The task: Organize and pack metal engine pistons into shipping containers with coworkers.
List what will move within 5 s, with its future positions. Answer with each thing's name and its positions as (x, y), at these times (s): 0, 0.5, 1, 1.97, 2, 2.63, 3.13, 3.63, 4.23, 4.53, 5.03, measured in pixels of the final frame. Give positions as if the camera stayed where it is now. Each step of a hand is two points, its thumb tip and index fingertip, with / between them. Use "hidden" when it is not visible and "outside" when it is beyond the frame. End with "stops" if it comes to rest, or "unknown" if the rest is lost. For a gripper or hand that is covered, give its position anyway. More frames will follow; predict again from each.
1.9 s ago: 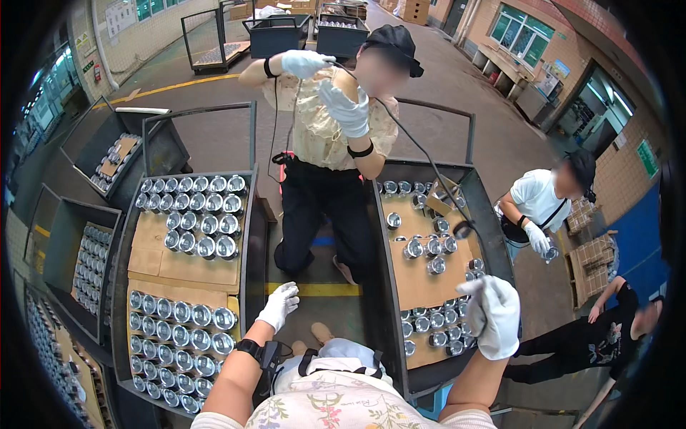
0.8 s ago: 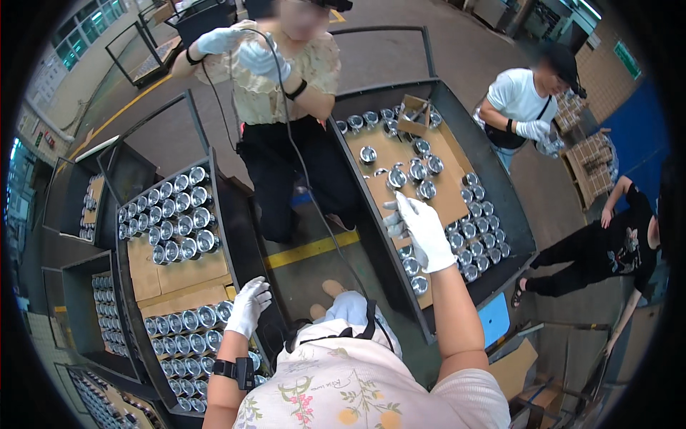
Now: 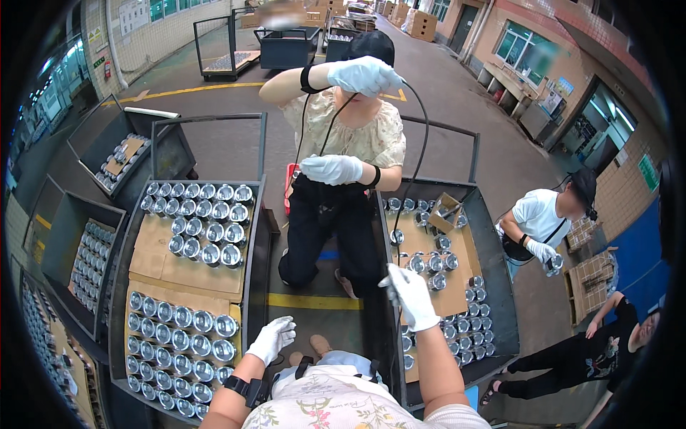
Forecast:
left hand: (285, 323)/(290, 319) (291, 313)/(294, 308) (242, 299)/(251, 291) (329, 327)/(327, 315) (328, 329)/(326, 315) (395, 324)/(382, 334) (398, 351)/(396, 346) (426, 353)/(411, 365) (417, 330)/(407, 332) (397, 309)/(384, 301) (443, 358)/(436, 353)
right hand: (391, 268)/(383, 285) (286, 222)/(306, 212) (313, 232)/(300, 241) (368, 353)/(364, 360) (361, 364)/(363, 371) (372, 339)/(364, 328) (383, 289)/(399, 273) (393, 263)/(385, 268) (364, 280)/(365, 279) (402, 260)/(395, 256) (424, 262)/(420, 260)

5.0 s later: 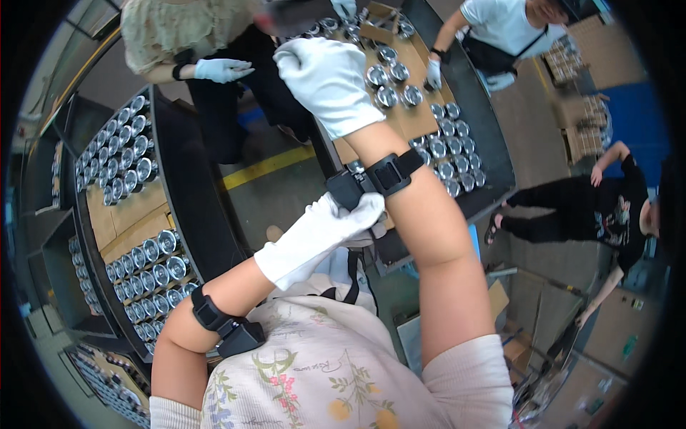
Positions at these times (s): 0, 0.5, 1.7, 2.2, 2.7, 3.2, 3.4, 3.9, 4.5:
silver metal piston: (386, 98) (386, 98) (386, 98) (386, 98) (386, 98) (386, 98) (386, 98) (378, 111) (403, 125)
silver metal piston: (411, 97) (411, 97) (411, 97) (411, 97) (411, 97) (411, 97) (411, 97) (409, 107) (426, 120)
silver metal piston: (351, 84) (351, 84) (351, 84) (351, 84) (351, 84) (351, 84) (351, 84) (353, 83) (346, 98)
silver metal piston: (317, 61) (317, 61) (317, 61) (317, 61) (317, 61) (317, 61) (317, 61) (325, 80) (333, 98)
left hand: (369, 207)/(365, 197) (203, 221)/(205, 220) (82, 255)/(81, 245) (187, 224)/(193, 225) (300, 224)/(303, 209) (317, 149)/(315, 148) (325, 120)/(322, 120) (334, 93)/(340, 92) (342, 102)/(336, 107)
right hand: (288, 58)/(289, 59) (406, 234)/(404, 235) (387, 266)/(389, 266) (393, 324)/(397, 322) (298, 174)/(295, 174) (416, 97)/(405, 114) (401, 102)/(406, 110) (389, 106)/(393, 105) (417, 130)/(417, 125)

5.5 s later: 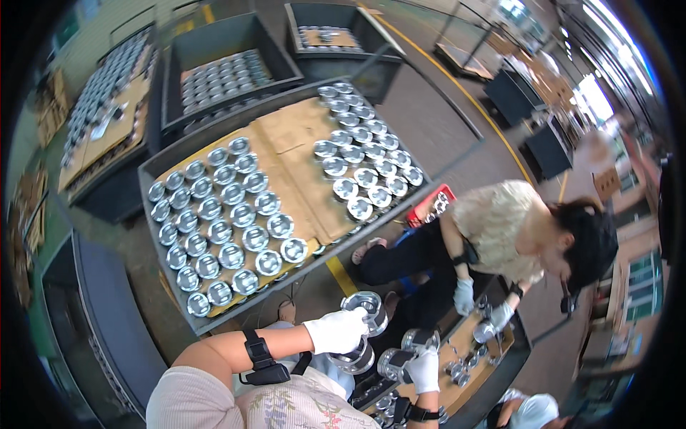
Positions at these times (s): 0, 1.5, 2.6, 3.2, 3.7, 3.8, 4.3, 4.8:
silver metal piston: (394, 365) (313, 212) (177, 135) (166, 174) (150, 175) stops
silver metal piston: (420, 342) (307, 186) hidden (273, 158) stops
silver metal piston: (364, 312) (239, 240) (209, 252) (208, 269) (184, 248) (184, 242) (175, 161) (183, 169)
silver metal piston: (352, 356) (262, 260) (225, 269) (216, 269) (209, 268) (203, 263) (184, 234) (184, 242)
left hand: (357, 338)/(360, 336) (255, 255)/(252, 252) (219, 266)/(222, 261) (217, 286)/(223, 278) (209, 266)/(209, 265) (203, 256)/(205, 256) (187, 242)/(187, 226) (182, 254)/(186, 238)
right hand: (412, 359)/(412, 350) (307, 201)/(310, 194) (182, 146)/(175, 149) (166, 191)/(170, 192) (169, 236)/(184, 233) (179, 234)/(185, 229) (175, 159)/(180, 162) (187, 161)/(190, 162)

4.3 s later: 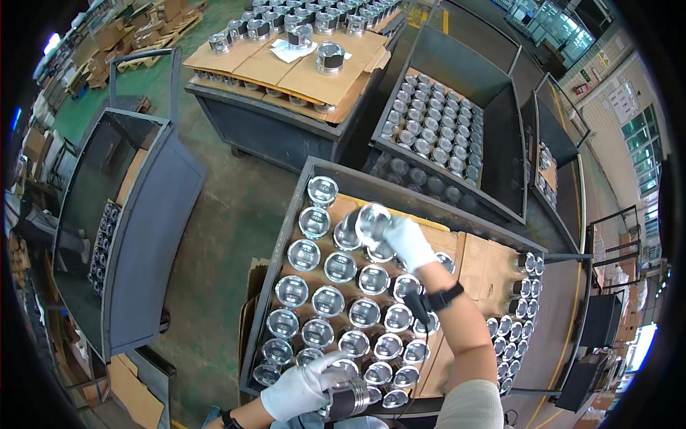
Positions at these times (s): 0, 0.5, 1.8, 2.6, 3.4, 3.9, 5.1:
silver metal piston: (459, 320) (459, 320) (459, 320) (447, 319) (414, 224) (424, 227) (424, 227)
silver metal piston: (373, 223) (356, 202) stops
silver metal piston: (346, 398) (331, 386) (386, 212) stops
left hand: (337, 393)/(351, 378) (315, 383)/(333, 373) (302, 340)/(294, 329) (345, 356)/(345, 347) (342, 364)/(340, 356) (346, 383)/(346, 375) outside
right hand: (379, 230)/(378, 232) (371, 203)/(370, 204) (397, 216)/(397, 219) (454, 321)/(454, 325) (422, 224)/(424, 230) (430, 281)/(429, 285) outside

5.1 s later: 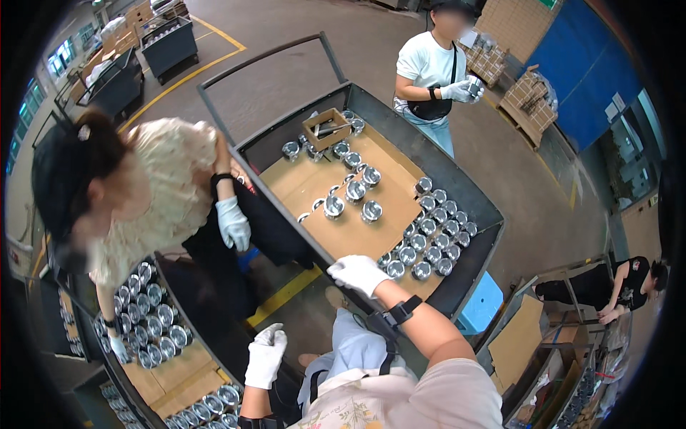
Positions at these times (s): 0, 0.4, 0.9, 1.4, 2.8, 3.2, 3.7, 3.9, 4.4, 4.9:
silver metal piston: (355, 191) (355, 191) (355, 198) (352, 191) (232, 420) outside outside outside (160, 411) (176, 394)
silver metal piston: (370, 177) (370, 177) (370, 177) (370, 177) (212, 328) (193, 370) (203, 368) (203, 372) (198, 379) (193, 387)
silver metal piston: (333, 207) (333, 207) (329, 216) (346, 228) (282, 423) outside outside outside (183, 390) (199, 375)
silver metal piston: (371, 211) (371, 211) (369, 224) (365, 216) (257, 335) (217, 360) (223, 356) (221, 360) (227, 357) (212, 373)
left hand: (280, 334)/(281, 328) (343, 238)/(346, 231) (347, 214)/(348, 207) (345, 217)/(345, 216) (269, 423)/(266, 414) outside outside outside (169, 394)/(172, 397) (186, 379)/(189, 384)
right hand: (331, 273)/(338, 279) (380, 222)/(383, 228) (375, 220)/(374, 221) (370, 210)/(370, 211) (248, 320)/(242, 327) (208, 357)/(211, 360) (220, 362)/(214, 358) (220, 366)/(216, 362) (225, 360)/(224, 360) (213, 372)/(216, 372)

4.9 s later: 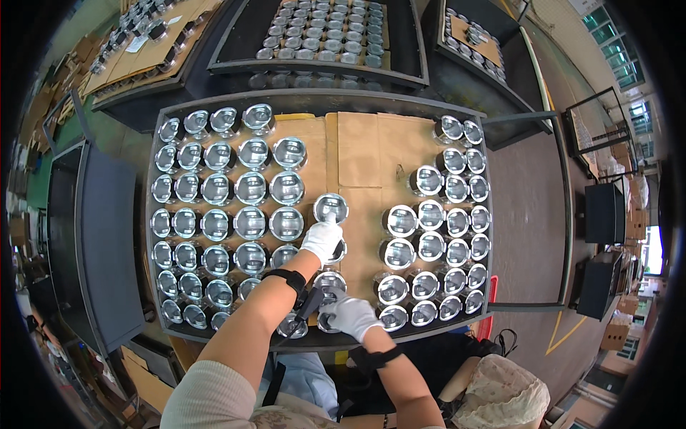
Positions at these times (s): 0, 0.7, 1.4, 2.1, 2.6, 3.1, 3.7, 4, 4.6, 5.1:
silver metal piston: (330, 208) (342, 161) (288, 117) (278, 129) (278, 129) (278, 129) hidden hidden hidden hidden
left hand: (338, 228)/(330, 218) (252, 306)/(253, 294) (234, 327)/(231, 316) (243, 349)/(246, 342) (251, 363)/(256, 357) (250, 362)/(255, 355) (242, 360)/(241, 355) (198, 377)/(194, 364) outside unknown
right hand: (330, 319)/(326, 313) (363, 161)/(369, 166) (305, 111)/(321, 118) (334, 314)/(331, 306) (325, 304)/(330, 292) (323, 257)/(332, 253) (323, 256)/(326, 240) (218, 341)/(220, 330) (183, 405)/(181, 399) (174, 415)/(175, 411)

